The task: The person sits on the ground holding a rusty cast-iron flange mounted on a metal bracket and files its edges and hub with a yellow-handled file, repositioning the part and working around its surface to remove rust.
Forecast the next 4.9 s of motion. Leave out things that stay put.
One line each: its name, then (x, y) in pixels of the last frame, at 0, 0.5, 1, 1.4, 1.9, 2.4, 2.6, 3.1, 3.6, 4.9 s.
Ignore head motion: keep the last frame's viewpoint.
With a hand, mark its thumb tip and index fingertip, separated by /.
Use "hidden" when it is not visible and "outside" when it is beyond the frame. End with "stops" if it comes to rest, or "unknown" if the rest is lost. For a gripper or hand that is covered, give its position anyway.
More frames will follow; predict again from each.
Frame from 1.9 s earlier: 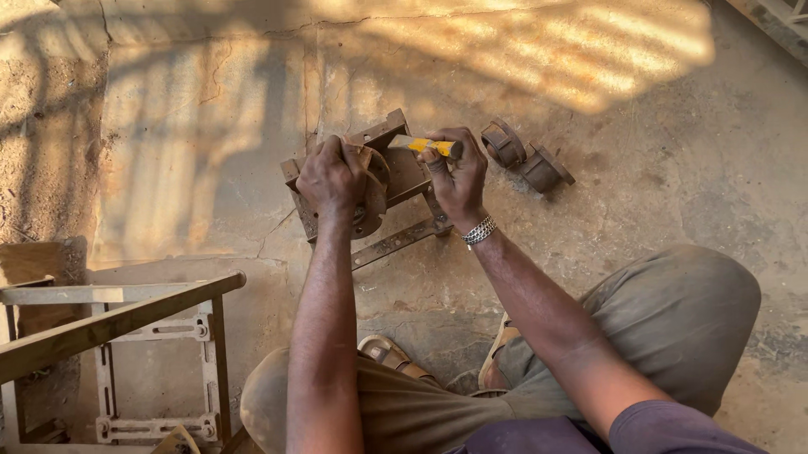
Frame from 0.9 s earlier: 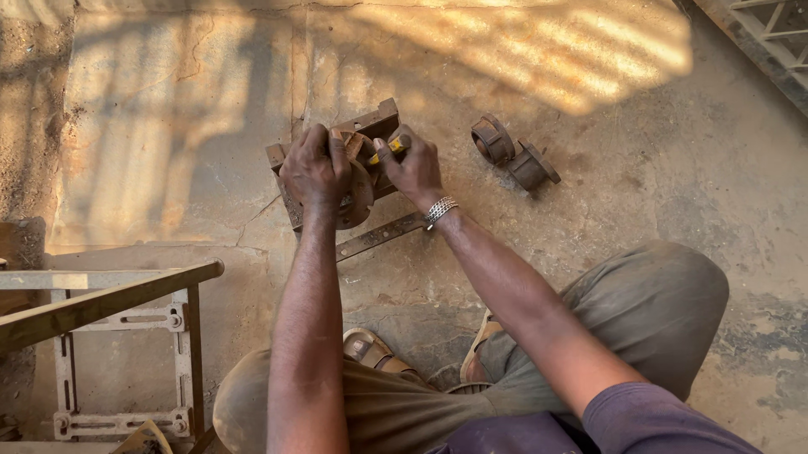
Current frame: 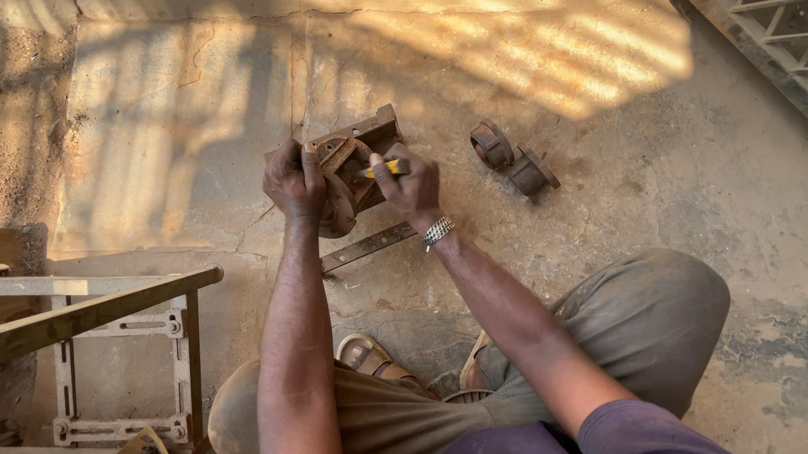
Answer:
yellow-handled file: (384, 169) (378, 172) (407, 146) (380, 163) (373, 161) (390, 159) (388, 147) (378, 157) (367, 168) (362, 165)
rusty cast-iron flanged housing: (341, 183) (338, 183) (341, 181) (340, 179) (341, 179) (339, 172) (339, 172) (340, 176) (333, 174) (353, 158)
left hand: (305, 141)/(305, 165) (277, 152)/(282, 175) (284, 149)/(288, 168) (283, 148)/(291, 164) (286, 147)/(289, 161) (335, 200)/(293, 182) (336, 202)/(299, 186) (334, 200)/(304, 192) (321, 190)/(295, 185) (326, 177)/(314, 171)
right hand: (384, 157)/(391, 170) (388, 151)/(395, 163) (402, 138)/(399, 149) (380, 144)/(385, 159) (378, 137)/(382, 147) (365, 139)/(367, 152) (380, 138)/(379, 149) (362, 144)/(367, 155) (361, 155)/(364, 167) (345, 175)/(356, 156)

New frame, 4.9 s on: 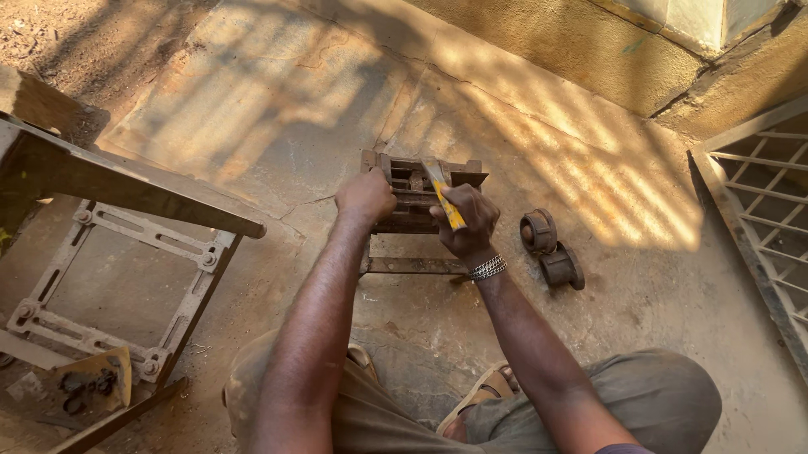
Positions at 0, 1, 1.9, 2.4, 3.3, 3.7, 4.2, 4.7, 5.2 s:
yellow-handled file: (443, 197) (453, 163) (451, 156) (444, 162) (439, 178) (435, 165) (441, 161) (464, 177) (422, 176)
left hand: (384, 194)/(375, 184) (394, 188)/(379, 178) (389, 188)/(374, 178) (383, 189)/(366, 175) (376, 180)/(363, 180) (384, 183)/(370, 179) (388, 186)/(376, 176) (380, 176)/(380, 174) (386, 198)/(385, 162)
right hand: (426, 198)/(440, 187) (439, 159)/(448, 163) (437, 158)/(443, 156) (428, 160)/(435, 156) (421, 171)/(429, 164) (426, 166)/(436, 163) (431, 157)/(438, 155) (454, 179)/(455, 174) (415, 175)/(419, 173)

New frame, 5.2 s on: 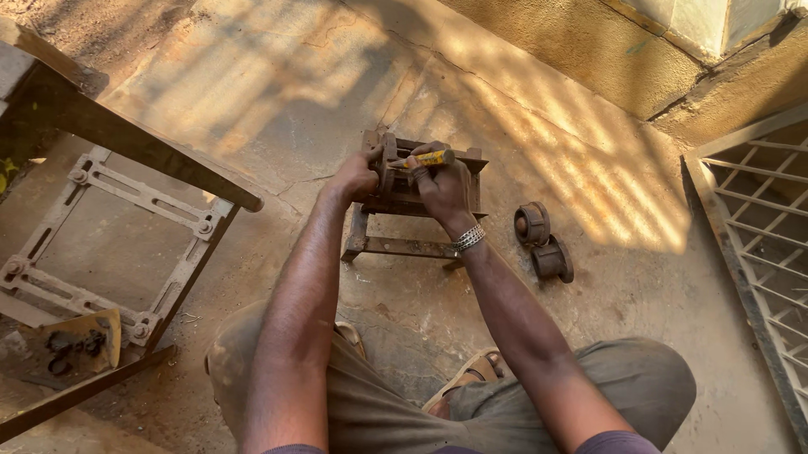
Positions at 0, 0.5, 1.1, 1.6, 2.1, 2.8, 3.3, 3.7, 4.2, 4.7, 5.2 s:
yellow-handled file: (422, 160) (421, 161) (426, 153) (427, 161) (455, 169) (548, 202) (554, 220) (543, 223) (528, 186) (523, 196) (482, 195)
rusty cast-iron flanged housing: (412, 174) (413, 170) (415, 169) (415, 172) (416, 172) (404, 169) (377, 175) (420, 180) (468, 206) (455, 200) (417, 198)
left hand: (384, 183)/(385, 146) (385, 183)/(390, 147) (396, 179)/(392, 146) (384, 178)/(386, 140) (380, 177)/(382, 143) (362, 151)/(347, 132) (365, 155)/(340, 140) (407, 170)/(393, 126) (428, 183)/(434, 173) (398, 176)/(398, 176) (366, 171)/(385, 178)
right hand: (416, 159)/(420, 157) (415, 152)/(422, 151) (419, 151)/(424, 152) (426, 157)/(431, 155) (431, 156)/(433, 156) (535, 202)/(529, 194) (553, 213)/(537, 210) (529, 221)/(526, 203) (542, 185)/(515, 172) (530, 184)/(500, 177) (478, 180)/(458, 177)

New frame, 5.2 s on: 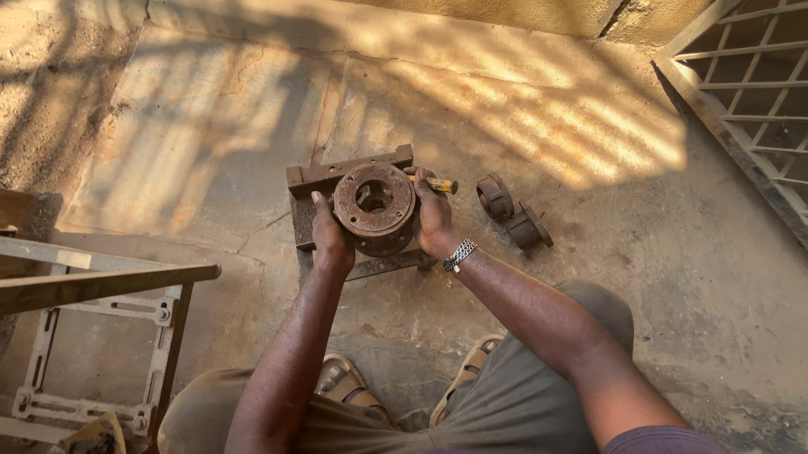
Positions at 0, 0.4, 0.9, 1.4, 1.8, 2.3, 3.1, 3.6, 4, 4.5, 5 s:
yellow-handled file: (437, 184) (428, 191) (447, 181) (466, 204) (440, 219) (424, 230) (426, 168) (427, 175) (436, 163) (439, 156) (472, 150)
rusty cast-iron flanged housing: (375, 208) (384, 233) (388, 231) (381, 209) (379, 210) (364, 224) (366, 195) (370, 214) (377, 201) (375, 194) (370, 201)
left hand: (316, 198)/(343, 195) (354, 227)/(348, 210) (349, 203)/(350, 202) (348, 163)/(341, 179) (366, 169)/(341, 171) (345, 181)/(319, 188) (312, 158)/(309, 152) (343, 174)/(353, 194) (347, 158)/(352, 176) (347, 170)/(346, 173) (338, 161)/(314, 153)
right hand: (425, 172)/(408, 174) (421, 181)/(410, 183) (439, 168)/(429, 163) (453, 195)/(447, 189) (423, 202)/(424, 198) (409, 224)/(409, 232) (415, 159)/(411, 161) (411, 167)/(410, 167) (427, 153)/(421, 151) (432, 145)/(420, 149) (462, 136)/(453, 133)

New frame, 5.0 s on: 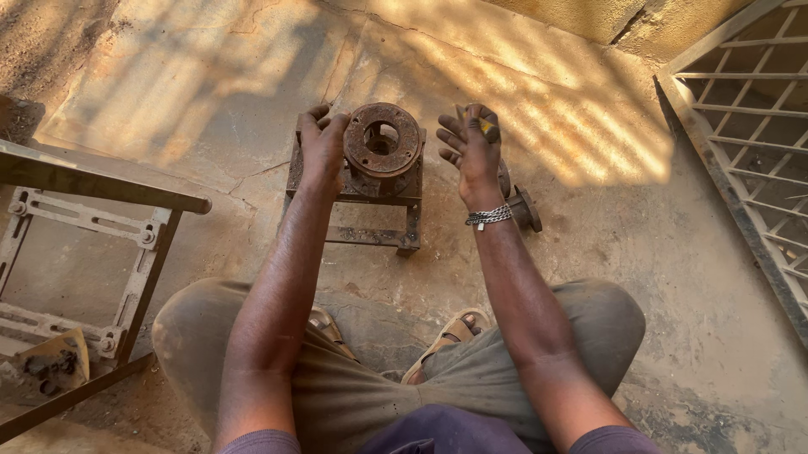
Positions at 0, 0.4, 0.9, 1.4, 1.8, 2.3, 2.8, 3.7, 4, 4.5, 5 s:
yellow-handled file: (480, 125) (530, 104) (565, 185) (480, 206) (506, 341) (510, 317) (468, 256) (468, 264) (468, 261) (489, 248) (480, 115)
left hand: (347, 115)/(322, 106) (321, 96)/(309, 79) (340, 143)/(341, 132) (365, 182)/(366, 173) (351, 188)/(363, 181) (348, 185)/(355, 186) (358, 186)/(361, 159) (376, 187)/(358, 133) (425, 214)/(415, 142) (377, 151)/(344, 112) (399, 195)/(372, 141)
right hand: (474, 108)/(464, 107) (532, 94)/(515, 83) (555, 188)/(547, 174) (464, 220)/(463, 201) (520, 358)/(497, 338) (532, 334)/(500, 312) (473, 268)/(460, 251) (466, 290)/(455, 271) (464, 286)/(455, 267) (480, 272)/(479, 260) (472, 114)/(482, 102)

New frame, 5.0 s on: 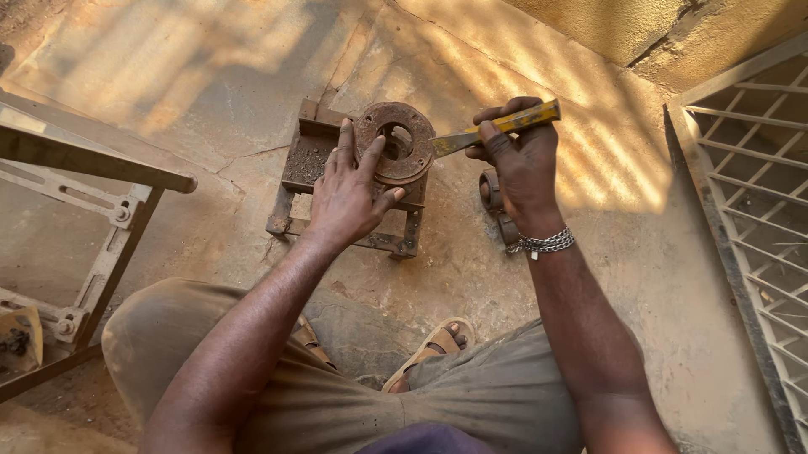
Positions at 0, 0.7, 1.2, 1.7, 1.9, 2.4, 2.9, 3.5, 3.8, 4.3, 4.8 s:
yellow-handled file: (497, 127) (457, 156) (454, 165) (451, 163) (445, 164) (452, 164) (455, 162) (456, 164) (455, 162) (458, 165) (456, 169)
left hand: (399, 196)/(378, 137) (399, 216)/(379, 136) (396, 216)/(383, 138) (390, 215)/(380, 137) (390, 215)/(380, 137) (400, 211)/(387, 141) (401, 197)/(391, 151) stops
right hand: (490, 125)/(502, 114) (435, 151)/(436, 145) (435, 159)/(433, 153) (432, 157)/(430, 152) (431, 161)/(430, 152) (436, 160)/(434, 152) (432, 159)/(432, 153) (437, 161)/(434, 156) (435, 159)/(433, 150) (439, 164)/(437, 158) (442, 163)/(438, 157)

